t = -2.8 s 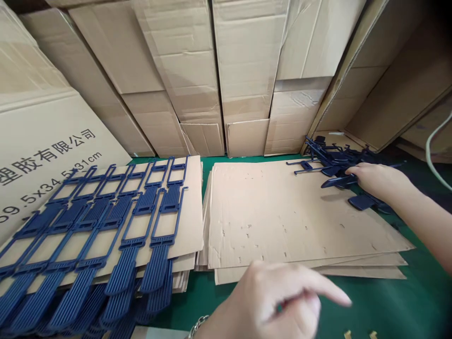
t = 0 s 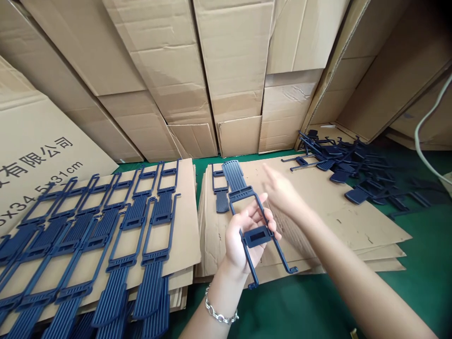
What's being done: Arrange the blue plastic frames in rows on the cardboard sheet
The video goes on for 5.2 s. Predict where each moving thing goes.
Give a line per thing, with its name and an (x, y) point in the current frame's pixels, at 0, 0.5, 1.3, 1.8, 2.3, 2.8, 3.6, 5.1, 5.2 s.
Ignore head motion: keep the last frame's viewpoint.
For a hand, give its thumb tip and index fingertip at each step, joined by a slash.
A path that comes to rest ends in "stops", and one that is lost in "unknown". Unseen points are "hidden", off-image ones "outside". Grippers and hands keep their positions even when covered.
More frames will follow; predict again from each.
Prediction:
blue plastic frame: (251, 221) (261, 222) (286, 257) (290, 199) (255, 189) (239, 184) stops
blue plastic frame: (309, 164) (309, 164) (309, 164) (309, 164) (309, 164) (309, 164) (294, 160) (257, 181) (259, 183)
left hand: (249, 211)/(266, 197) (248, 202)/(278, 205) (287, 227)/(322, 263) (257, 209)/(271, 226) (289, 250)/(282, 264) (291, 250)/(289, 260) (283, 256)/(281, 260) (278, 253)/(280, 260) (278, 255)/(280, 261)

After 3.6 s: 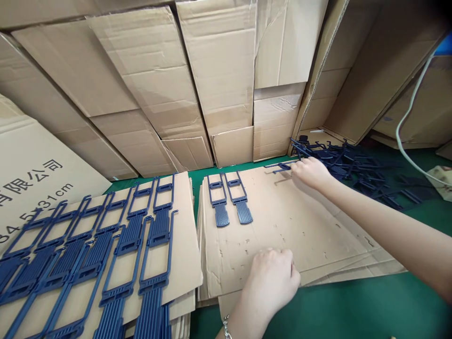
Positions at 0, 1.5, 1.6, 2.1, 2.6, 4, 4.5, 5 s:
blue plastic frame: (290, 169) (255, 192) (259, 194) stops
bunch of blue plastic frames: hidden hidden hidden (334, 156) (325, 155) (374, 133) (409, 127) (377, 149)
left hand: (289, 269)/(288, 274) (283, 267)/(286, 274) (283, 269)/(286, 276) (283, 266)/(286, 273) (282, 266)/(287, 270) (286, 253)/(286, 262) (286, 251)/(285, 261) (288, 248)/(292, 256)
right hand: (297, 171)/(296, 173) (258, 197)/(260, 185) (278, 184)/(281, 173) (298, 162)/(307, 149) (293, 155)/(306, 151) (370, 137)/(376, 130) (414, 130)/(419, 129) (381, 150)/(378, 148)

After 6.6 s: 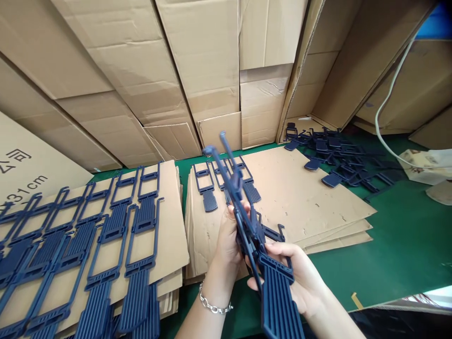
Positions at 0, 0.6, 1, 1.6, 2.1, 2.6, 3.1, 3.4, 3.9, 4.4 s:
bunch of blue plastic frames: (253, 240) (244, 239) (242, 244) (240, 233) (236, 231) (239, 232) (240, 233) (236, 232) (235, 232) (242, 243)
blue plastic frame: (272, 259) (267, 267) (266, 269) (278, 282) (306, 267) (288, 193) (275, 182) (262, 173) stops
left hand: (236, 202)/(247, 208) (234, 204)/(249, 212) (231, 203)/(243, 215) (234, 204)/(244, 227) (235, 202)/(235, 230) (241, 205)/(239, 221) (243, 206)/(241, 212) (237, 202)/(236, 214) (232, 202)/(236, 212) (237, 202)/(247, 209)
right hand: (262, 246)/(253, 241) (255, 250)/(247, 244) (256, 249)/(248, 245) (264, 252)/(252, 259) (294, 241)/(282, 243) (294, 180)/(294, 176) (278, 201)/(275, 189) (267, 189)/(263, 179) (252, 223)/(256, 220) (254, 252)/(257, 247)

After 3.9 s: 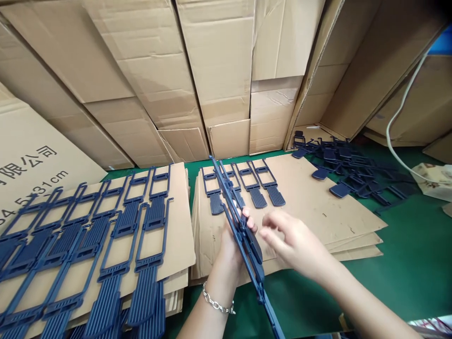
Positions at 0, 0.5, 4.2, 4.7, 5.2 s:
bunch of blue plastic frames: (242, 235) (249, 246) (339, 307) (318, 295) (248, 263)
blue plastic frame: hidden (245, 200) (292, 179) stops
left hand: (240, 205)/(243, 216) (245, 206)/(255, 214) (269, 278)/(266, 287) (238, 288)/(252, 293) (239, 224)/(245, 246)
right hand: (259, 228)/(262, 224) (261, 256)/(263, 252) (207, 289)/(210, 273) (283, 338)/outside (243, 283)/(229, 273)

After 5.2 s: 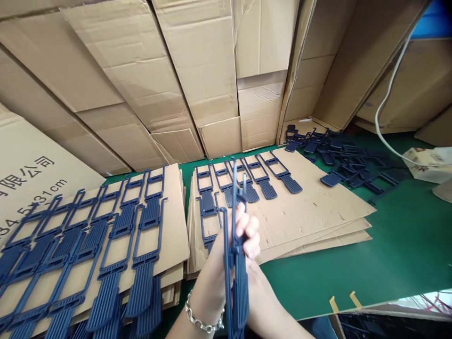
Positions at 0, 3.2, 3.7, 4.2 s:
blue plastic frame: hidden (249, 255) (267, 247) (273, 228)
left hand: (228, 219)/(234, 239) (207, 204)/(224, 198) (209, 203)/(228, 194) (262, 232)/(256, 215)
right hand: (235, 274)/(221, 266) (289, 282)/(271, 303) (307, 268)/(292, 275) (297, 254)/(299, 280)

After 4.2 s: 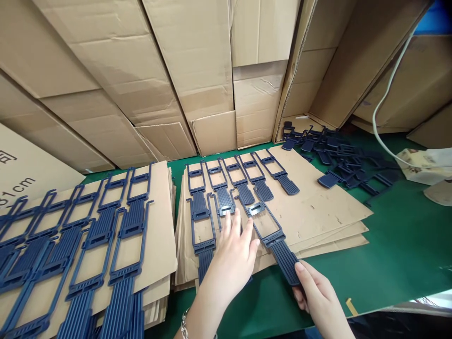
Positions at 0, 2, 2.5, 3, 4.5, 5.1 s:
blue plastic frame: (268, 233) (253, 221) (256, 223) stops
blue plastic frame: (344, 175) (344, 175) (341, 176) (388, 180) (323, 230) (300, 233)
left hand: (257, 239)/(251, 219) (274, 254)/(271, 227) (263, 242)/(268, 238) (259, 239)/(265, 235) (282, 263)/(284, 262) (271, 250)/(275, 239)

